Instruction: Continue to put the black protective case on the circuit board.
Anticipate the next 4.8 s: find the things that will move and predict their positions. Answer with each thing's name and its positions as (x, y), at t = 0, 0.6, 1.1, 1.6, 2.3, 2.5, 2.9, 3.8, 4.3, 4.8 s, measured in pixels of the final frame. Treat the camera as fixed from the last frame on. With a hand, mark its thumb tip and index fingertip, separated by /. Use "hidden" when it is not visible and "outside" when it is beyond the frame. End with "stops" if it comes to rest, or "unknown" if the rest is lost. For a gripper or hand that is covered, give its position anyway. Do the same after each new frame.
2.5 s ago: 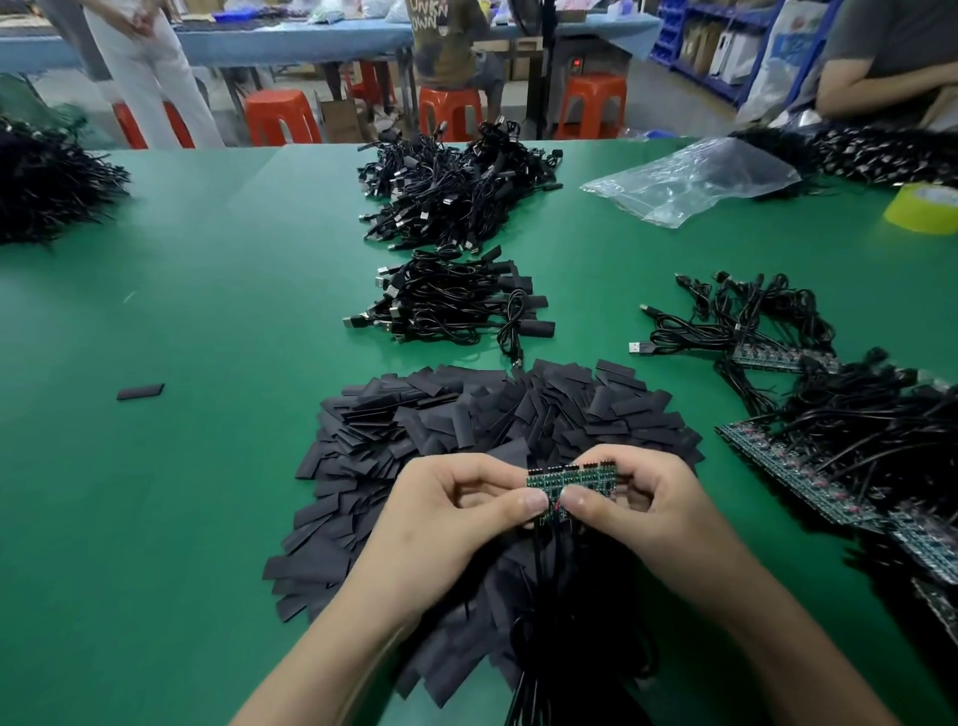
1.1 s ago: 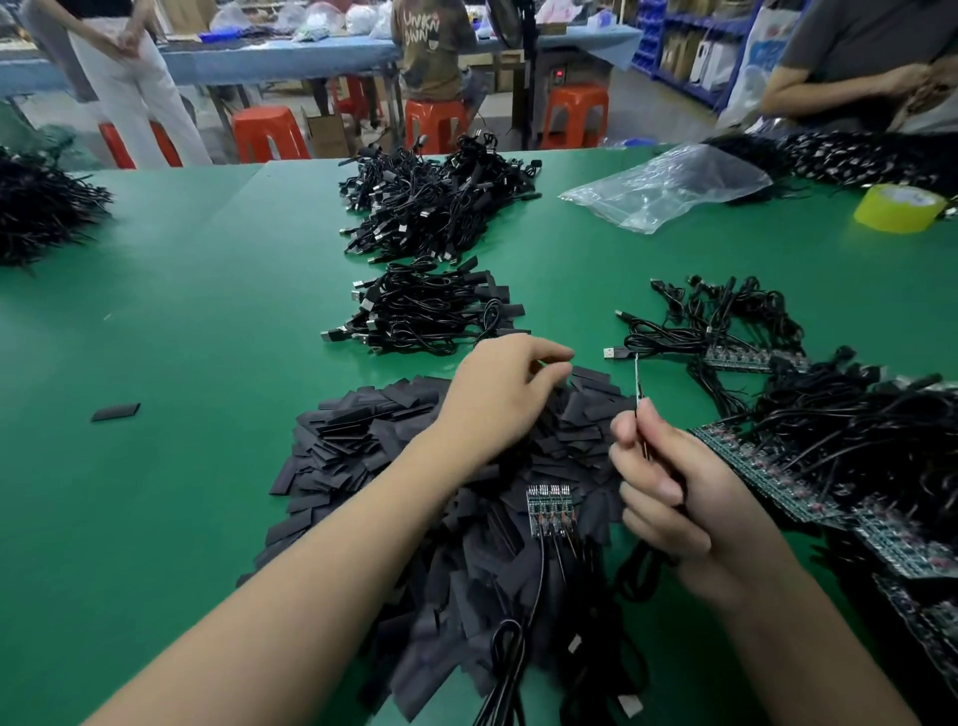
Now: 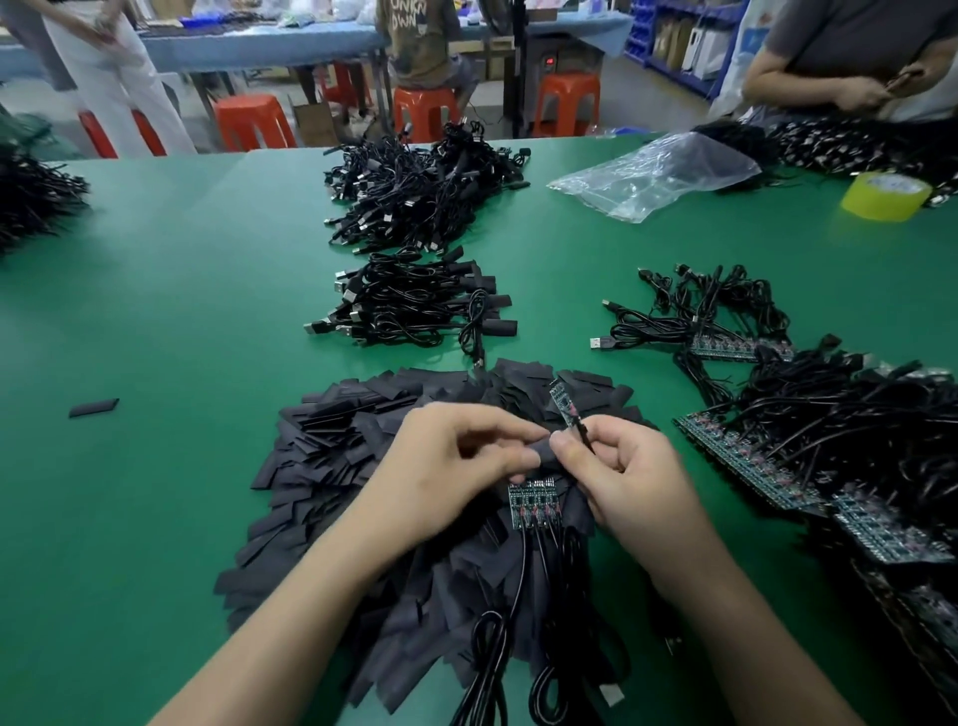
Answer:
small circuit board with black USB cable: (564, 401) (498, 453) (489, 468) (493, 493) (501, 495) (500, 498) (497, 496) (489, 489) (484, 488) (478, 463)
black protective sleeve: (540, 454) (461, 454) (462, 460) (471, 486) (491, 499) (491, 505) (488, 499) (479, 488) (479, 489) (477, 461)
left hand: (536, 460)/(545, 436) (455, 466)/(455, 441) (457, 473)/(457, 449) (464, 484)/(474, 459) (488, 495)/(498, 469) (489, 499)/(497, 476) (491, 499)/(495, 474) (480, 490)/(482, 466) (488, 492)/(481, 458) (461, 472)/(453, 439)
right hand: (553, 436)/(552, 458) (516, 460)/(548, 500) (508, 473)/(544, 514) (504, 490)/(540, 525) (513, 499)/(547, 534) (509, 501)/(545, 534) (509, 494)/(522, 532) (511, 489)/(509, 503) (505, 491)/(509, 514) (502, 482)/(505, 506)

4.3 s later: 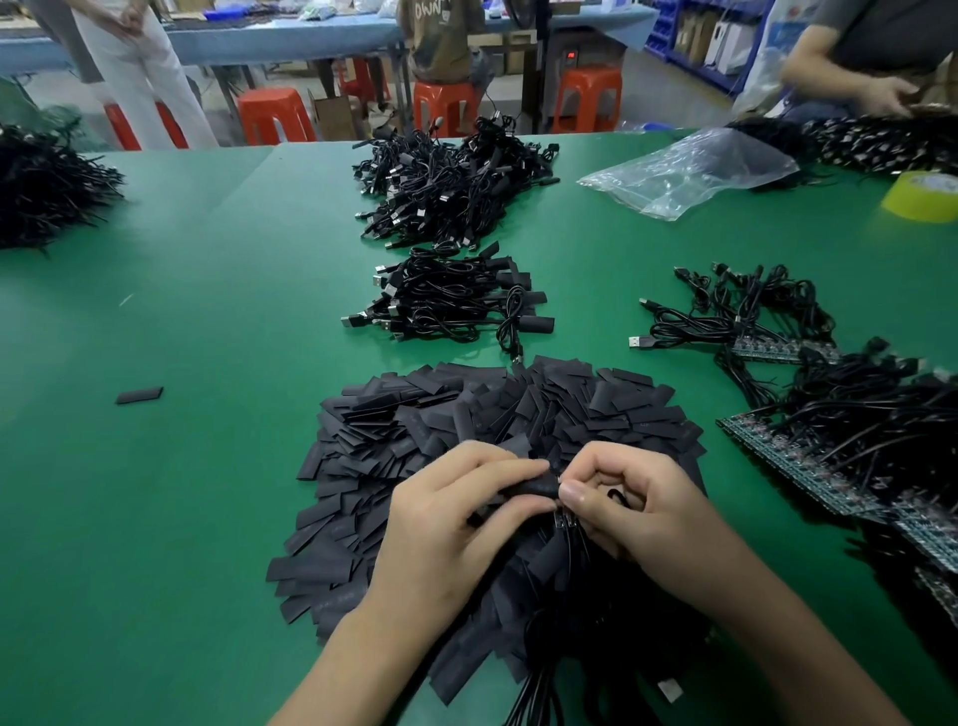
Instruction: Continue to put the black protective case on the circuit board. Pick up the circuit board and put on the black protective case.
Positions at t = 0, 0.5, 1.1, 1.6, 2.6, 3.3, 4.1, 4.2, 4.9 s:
small circuit board with black USB cable: (540, 485) (534, 460) (664, 357) (707, 344) (484, 239) stops
black protective sleeve: (536, 485) (532, 458) (664, 354) (707, 341) (484, 237) stops
small circuit board with black USB cable: hidden hidden hidden hidden (561, 498) (555, 486) (540, 458) (550, 451) (577, 439)
left hand: (542, 489)/(534, 455) (515, 468)/(506, 435) (680, 514)/(648, 509) (676, 501)/(655, 468) (622, 526)/(566, 466) (565, 499)/(562, 491) (540, 473)/(533, 469) (535, 467)/(531, 460) (484, 463)/(491, 459)
right hand: (561, 488)/(564, 511) (555, 479)/(560, 503) (662, 400)/(649, 389) (692, 394)/(678, 380) (667, 402)/(642, 405) (566, 491)/(563, 496) (540, 498)/(533, 508) (540, 494)/(533, 527) (570, 466)/(607, 500)

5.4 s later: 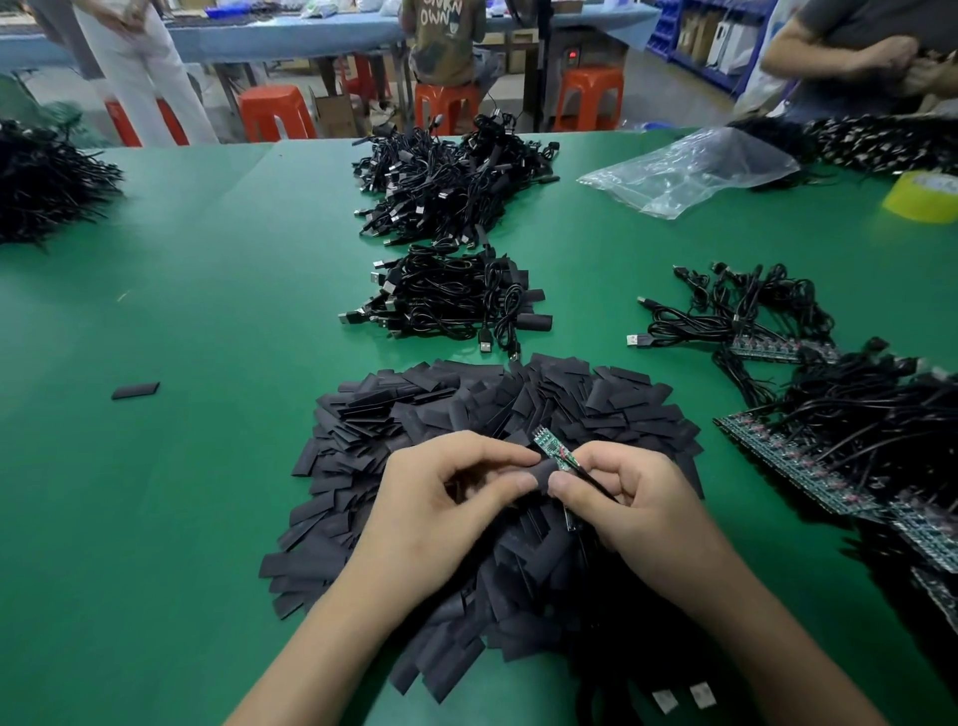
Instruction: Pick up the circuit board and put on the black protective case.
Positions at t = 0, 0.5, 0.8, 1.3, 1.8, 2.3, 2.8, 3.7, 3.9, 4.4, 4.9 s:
small circuit board with black USB cable: (554, 448) (567, 451) (556, 468) (551, 489) (552, 494) (550, 504) (540, 484) (533, 477) (533, 468) (529, 449) (610, 376)
black protective sleeve: (539, 475) (521, 461) (518, 462) (520, 482) (521, 486) (536, 510) (530, 484) (529, 477) (530, 468) (526, 447) (608, 373)
left hand: (530, 481)/(536, 460) (515, 470)/(514, 445) (510, 468)/(515, 445) (514, 482)/(520, 460) (521, 493)/(527, 461) (538, 510)/(545, 485) (523, 490)/(528, 463) (526, 486)/(528, 457) (526, 476)/(522, 445) (511, 460)/(494, 430) (606, 486)/(591, 471)
right hand: (552, 481)/(547, 491) (587, 450)/(595, 499) (575, 469)/(601, 511) (561, 490)/(602, 529) (561, 495)/(600, 537) (552, 502)/(589, 546) (554, 493)/(566, 496) (551, 487)/(555, 486) (555, 483)/(553, 480) (556, 467)/(554, 462) (635, 418)/(623, 404)

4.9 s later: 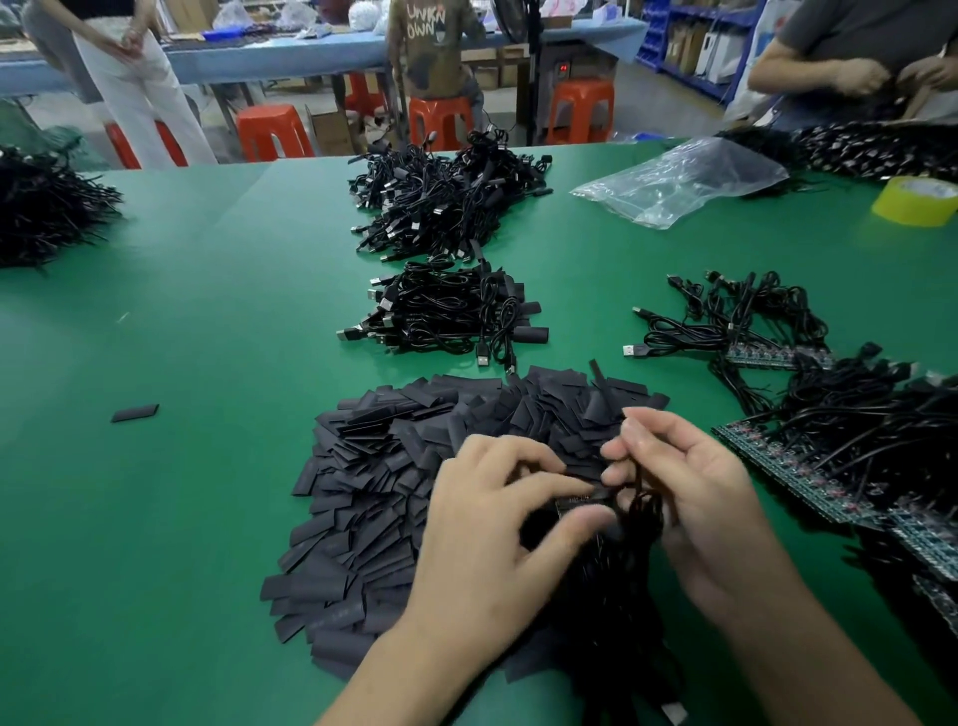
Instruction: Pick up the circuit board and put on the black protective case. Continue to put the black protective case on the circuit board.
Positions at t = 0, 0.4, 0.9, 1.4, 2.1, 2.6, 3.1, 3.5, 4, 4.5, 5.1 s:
strip of green circuit boards with black cables: (576, 507) (576, 507) (576, 507) hidden hidden (580, 518) (579, 486) (575, 508) (595, 517) (569, 513) (616, 513)
small circuit board with black USB cable: (605, 391) (673, 335) (602, 309) (551, 290) hidden hidden hidden hidden hidden hidden hidden
black protective sleeve: (603, 388) (673, 330) (604, 306) (554, 288) hidden hidden hidden hidden hidden hidden hidden
small circuit board with black USB cable: (566, 525) (566, 525) (566, 525) hidden hidden (570, 519) (564, 487) (559, 510) (555, 473) (680, 403) (647, 406)
black protective sleeve: hidden hidden hidden hidden hidden hidden hidden hidden hidden (515, 468) (545, 493)
coiled black USB cable: (675, 337) (675, 337) (675, 337) (706, 342) (672, 316) (469, 326) (469, 326) (469, 326) (469, 326) hidden hidden
left hand: (604, 501)/(590, 485) (639, 486)/(629, 491) (456, 309)/(436, 287) (758, 355)/(766, 338) (755, 366)/(753, 353) (600, 376)/(610, 367) (574, 504)/(568, 513) (565, 509)/(568, 522) (558, 485)/(552, 487) (507, 486)/(506, 471) (525, 479)/(548, 491)
right hand: (632, 431)/(619, 418) (704, 400)/(671, 389) (667, 408)/(644, 406) (673, 412)/(661, 428) (679, 420)/(666, 440) (584, 515)/(576, 498) (573, 494)/(585, 466) (570, 515)/(585, 489) (551, 506)/(548, 522) (698, 422)/(663, 447) (635, 442)/(624, 460)

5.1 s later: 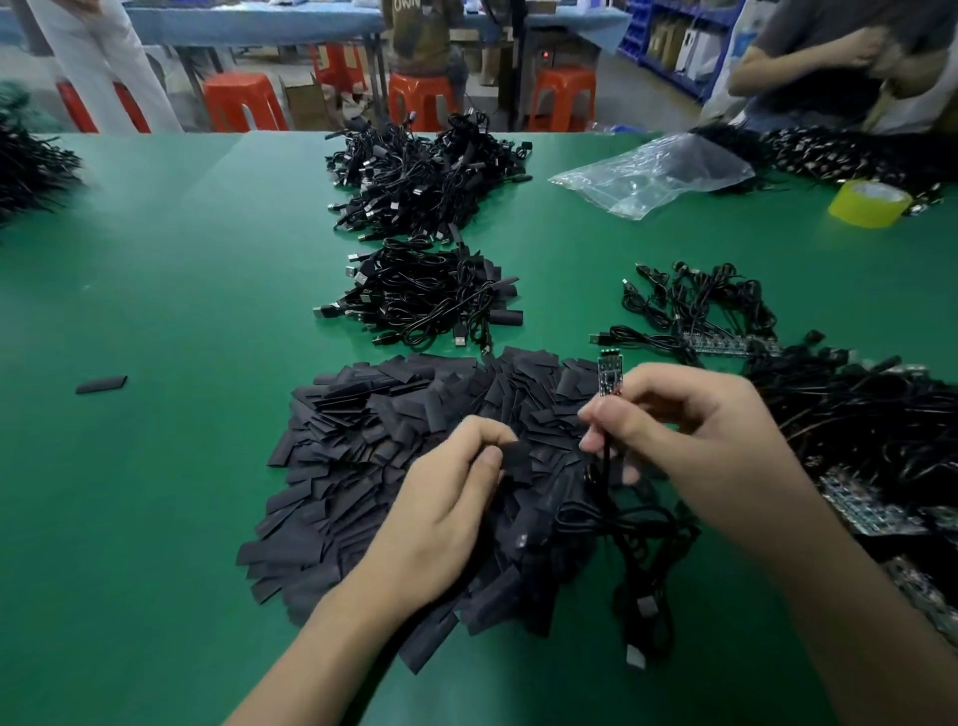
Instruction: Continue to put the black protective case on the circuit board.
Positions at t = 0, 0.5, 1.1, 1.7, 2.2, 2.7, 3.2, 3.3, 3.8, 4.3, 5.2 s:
strip of green circuit boards with black cables: (581, 480) (627, 478) (646, 524) hidden hidden hidden hidden hidden hidden hidden hidden
small circuit board with black USB cable: (609, 374) (631, 365) (781, 229) (506, 425) (524, 425) (512, 451) (510, 459) (508, 461) (509, 461) (501, 450) (498, 463)
black protective sleeve: (515, 460) (536, 520) (490, 487) (483, 446) (479, 443) (483, 447) (485, 459) (483, 459) (485, 459) (480, 450) (487, 462)
left hand: (497, 447)/(518, 457) (580, 539)/(564, 524) (523, 477)/(535, 485) (486, 446)/(503, 433) (472, 442)/(481, 421) (476, 447)/(487, 428) (480, 465)/(486, 434) (477, 462)/(486, 433) (482, 466)/(488, 435) (476, 454)/(482, 429) (485, 460)/(489, 439)
right hand: (597, 407)/(587, 425) (608, 384)/(591, 405) (759, 261)/(729, 311) (500, 439)/(499, 461) (541, 427)/(539, 465) (523, 450)/(542, 491) (523, 456)/(538, 497) (520, 459)/(538, 500) (520, 457)/(535, 498) (513, 443)/(523, 468) (502, 457)/(506, 478)

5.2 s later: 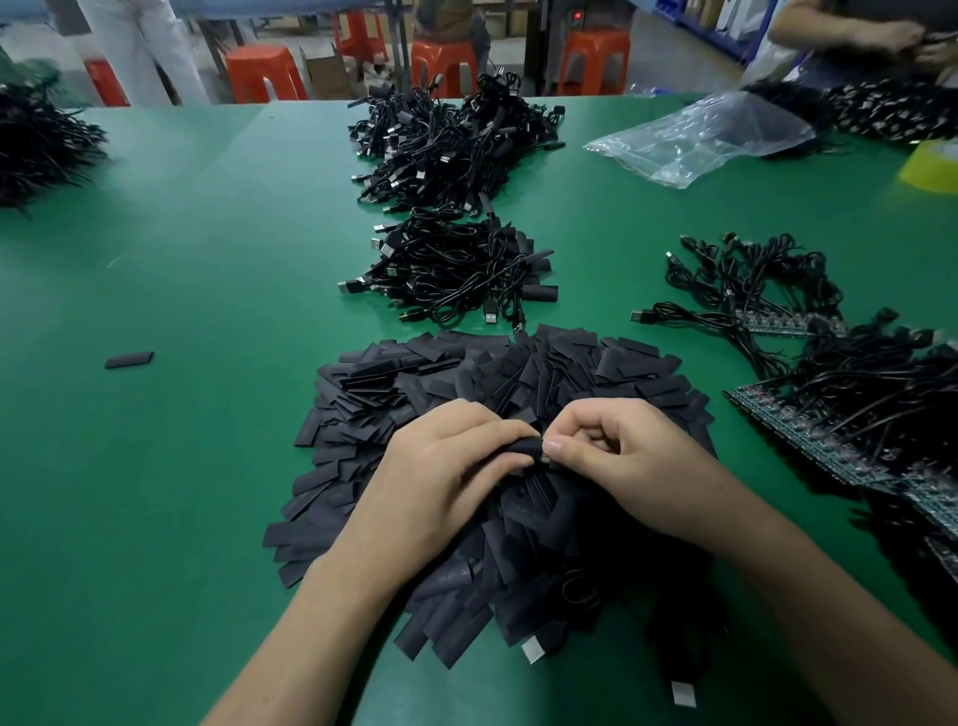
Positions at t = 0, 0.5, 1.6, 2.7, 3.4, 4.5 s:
small circuit board with black USB cable: (536, 449) (530, 440) (537, 424) (545, 417) (538, 412) (531, 420)
black protective sleeve: (524, 448) (521, 440) (534, 421) (542, 415) (535, 409) (528, 417)
left hand: (523, 445)/(526, 423) (516, 441)/(520, 418) (510, 425)/(501, 401) (525, 423)/(529, 386) (546, 440)/(517, 388) (533, 440)/(522, 395)
right hand: (541, 442)/(545, 464) (548, 437)/(546, 459) (560, 441)/(550, 458) (566, 434)/(556, 449) (565, 434)/(561, 445) (558, 439)/(555, 443)

